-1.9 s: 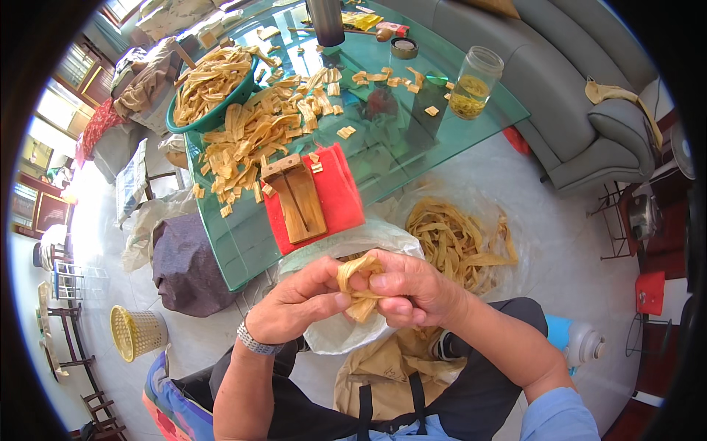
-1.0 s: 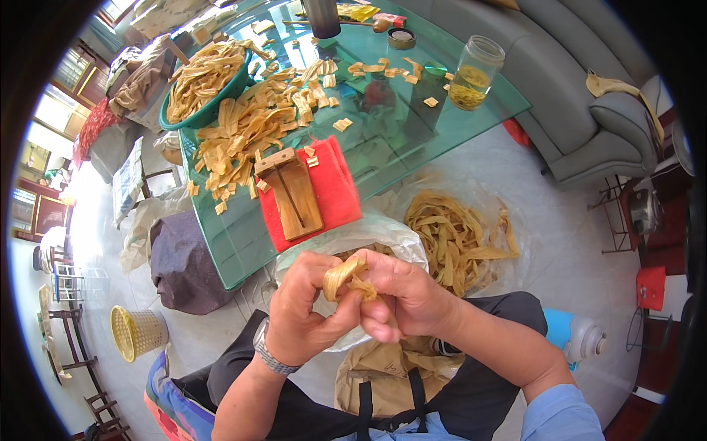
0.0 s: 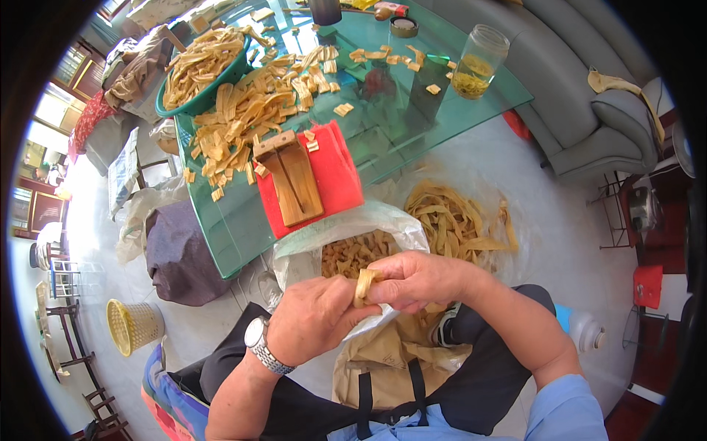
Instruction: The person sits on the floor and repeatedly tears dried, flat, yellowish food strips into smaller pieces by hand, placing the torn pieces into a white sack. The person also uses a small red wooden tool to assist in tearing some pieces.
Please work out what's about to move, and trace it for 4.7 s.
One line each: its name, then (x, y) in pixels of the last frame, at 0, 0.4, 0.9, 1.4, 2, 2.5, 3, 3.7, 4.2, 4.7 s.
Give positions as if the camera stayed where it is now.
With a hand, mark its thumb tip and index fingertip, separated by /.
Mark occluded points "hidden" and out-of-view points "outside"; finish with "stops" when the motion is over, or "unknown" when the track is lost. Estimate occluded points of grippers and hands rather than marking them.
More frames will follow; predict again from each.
long yellowish dried food strip: (365, 287) (364, 299) (367, 312) (363, 276) (408, 236) (359, 244) (360, 255) (382, 267) (383, 293) (367, 284)
left hand: (372, 314)/(355, 296) (349, 328)/(346, 319) (357, 325)/(341, 333) (335, 269)/(344, 290) (344, 285)/(349, 275) (355, 259)/(371, 249) (349, 268)/(364, 252) (372, 294)/(377, 264) (354, 320)/(340, 311) (370, 297)/(353, 291)
right hand: (368, 295)/(363, 300) (383, 288)/(381, 282) (388, 312)/(395, 302) (396, 276)/(389, 266) (441, 242)/(412, 264) (379, 267)/(369, 225) (369, 258)/(369, 254) (383, 276)/(387, 272) (414, 286)/(401, 278) (383, 279)/(372, 260)

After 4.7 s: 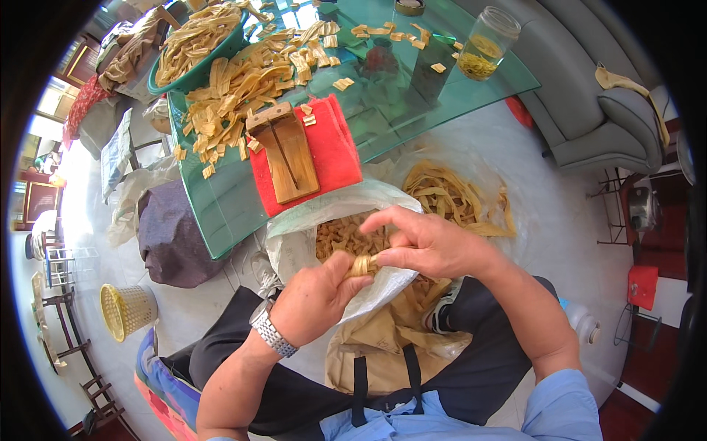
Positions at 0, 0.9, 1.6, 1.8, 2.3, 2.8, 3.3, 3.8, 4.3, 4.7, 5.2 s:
long yellowish dried food strip: (362, 266) (346, 283) (290, 146) (293, 167) (295, 200) (313, 226) (344, 226) (433, 205) (348, 208) (350, 238) (347, 223)
left hand: (366, 280)/(348, 273) (340, 294)/(340, 295) (255, 143)/(263, 144) (270, 166)/(272, 169) (300, 202)/(293, 183) (315, 229)/(319, 223) (285, 231)/(304, 223) (294, 249)/(308, 235) (353, 232)/(368, 228) (340, 243)/(361, 233) (342, 245)/(338, 225)
right hand: (380, 261)/(368, 241) (363, 289)/(381, 278) (313, 150)/(338, 153) (314, 156)/(346, 164) (311, 210)/(319, 201) (326, 224)/(328, 219) (384, 236)/(404, 238) (531, 195)/(486, 235) (375, 246)/(352, 209) (358, 252)/(346, 235) (369, 233)/(365, 219)

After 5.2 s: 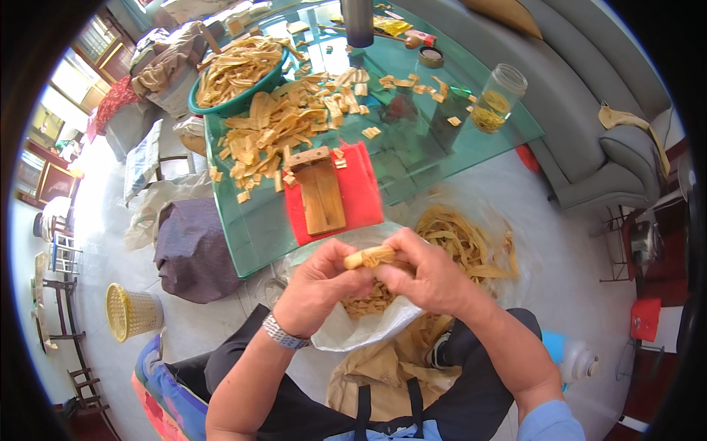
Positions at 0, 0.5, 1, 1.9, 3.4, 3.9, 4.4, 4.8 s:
long yellowish dried food strip: (371, 258) (393, 276) (404, 304) (379, 344) (329, 188) (344, 218) (340, 234) (341, 269)
left hand: (366, 277)/(363, 259) (379, 281)/(385, 264) (383, 315)/(386, 302) (381, 359)/(360, 357) (301, 186)/(304, 190) (315, 218)/(310, 225) (328, 234)/(331, 231) (320, 253)/(329, 260)
right hand: (389, 268)/(387, 256) (387, 294)/(396, 276) (401, 309)/(397, 302) (389, 342)/(414, 334) (354, 194)/(353, 180) (363, 226)/(383, 229) (349, 241)/(350, 233) (353, 274)/(373, 272)

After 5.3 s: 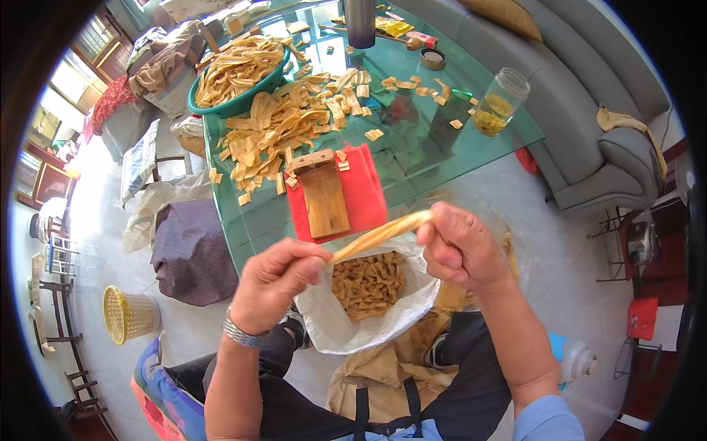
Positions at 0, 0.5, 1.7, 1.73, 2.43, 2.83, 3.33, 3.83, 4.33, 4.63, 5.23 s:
long yellowish dried food strip: (381, 234) (354, 237) (380, 268) (381, 275) (377, 298) (385, 298) (378, 335) (344, 229) (333, 207) (338, 220) (351, 276)
left hand: (317, 262)/(327, 257) (353, 260)/(367, 255) (357, 292)/(370, 269) (355, 294)/(369, 273) (383, 314)/(373, 291) (389, 308)/(376, 305) (376, 346)/(362, 345) (319, 231)/(327, 234) (310, 204)/(309, 207) (317, 230)/(318, 228) (343, 264)/(346, 276)
right hand: (438, 216)/(416, 244) (371, 268)/(357, 234) (374, 284)/(375, 282) (376, 292)/(376, 293) (391, 284)/(387, 279) (383, 312)/(360, 269) (391, 338)/(403, 331) (365, 231)/(364, 222) (352, 200)/(377, 209) (356, 221)/(372, 227) (353, 287)/(374, 273)

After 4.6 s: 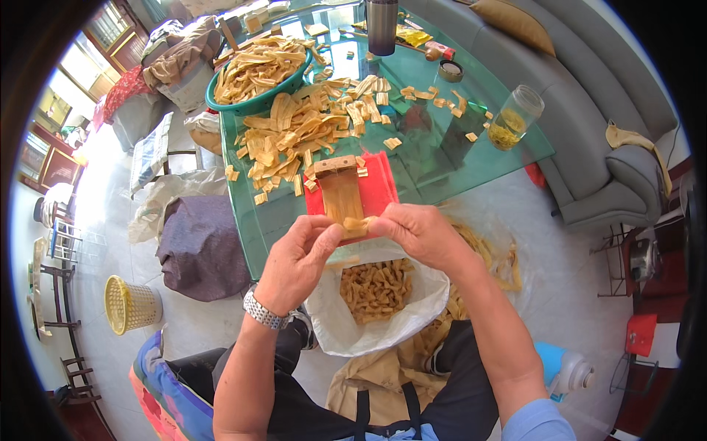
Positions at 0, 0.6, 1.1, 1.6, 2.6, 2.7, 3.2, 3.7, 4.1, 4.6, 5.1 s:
long yellowish dried food strip: (355, 225) (365, 280) (379, 274) (386, 244) (379, 259) (389, 256) (401, 304) (390, 295) (379, 325) (383, 320) (347, 197)
left hand: (333, 233)/(334, 231) (358, 268)/(360, 280) (321, 274)/(319, 276) (391, 275)/(399, 266) (369, 274)/(367, 257) (375, 282)/(377, 261) (388, 322)/(392, 310) (380, 317)/(369, 308) (393, 342)/(387, 337) (374, 331)/(372, 330) (322, 190)/(327, 190)
right hand: (372, 227)/(386, 233) (366, 291)/(386, 278) (428, 262)/(439, 289) (398, 273)/(381, 242) (384, 273)/(396, 266) (385, 271)/(395, 269) (400, 317)/(397, 314) (415, 294)/(411, 285) (383, 339)/(375, 304) (402, 335)/(409, 328) (374, 201)/(389, 208)

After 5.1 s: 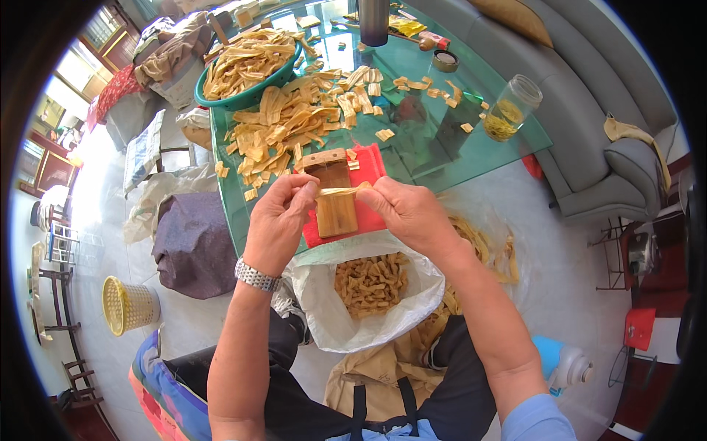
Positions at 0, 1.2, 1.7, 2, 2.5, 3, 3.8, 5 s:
long yellowish dried food strip: (338, 192) (369, 276) (388, 414) outside (390, 418) (361, 437) outside outside
left hand: (312, 185)/(318, 184) (375, 277)/(371, 297) (386, 428)/(368, 425) outside/(435, 429) outside outside/(372, 437) outside outside/(384, 434)
right hand: (366, 195)/(382, 202) (377, 277)/(384, 278) (396, 423)/(415, 409) (454, 413)/(424, 421) (463, 271)/(452, 288) (430, 360)/(438, 327) outside outside

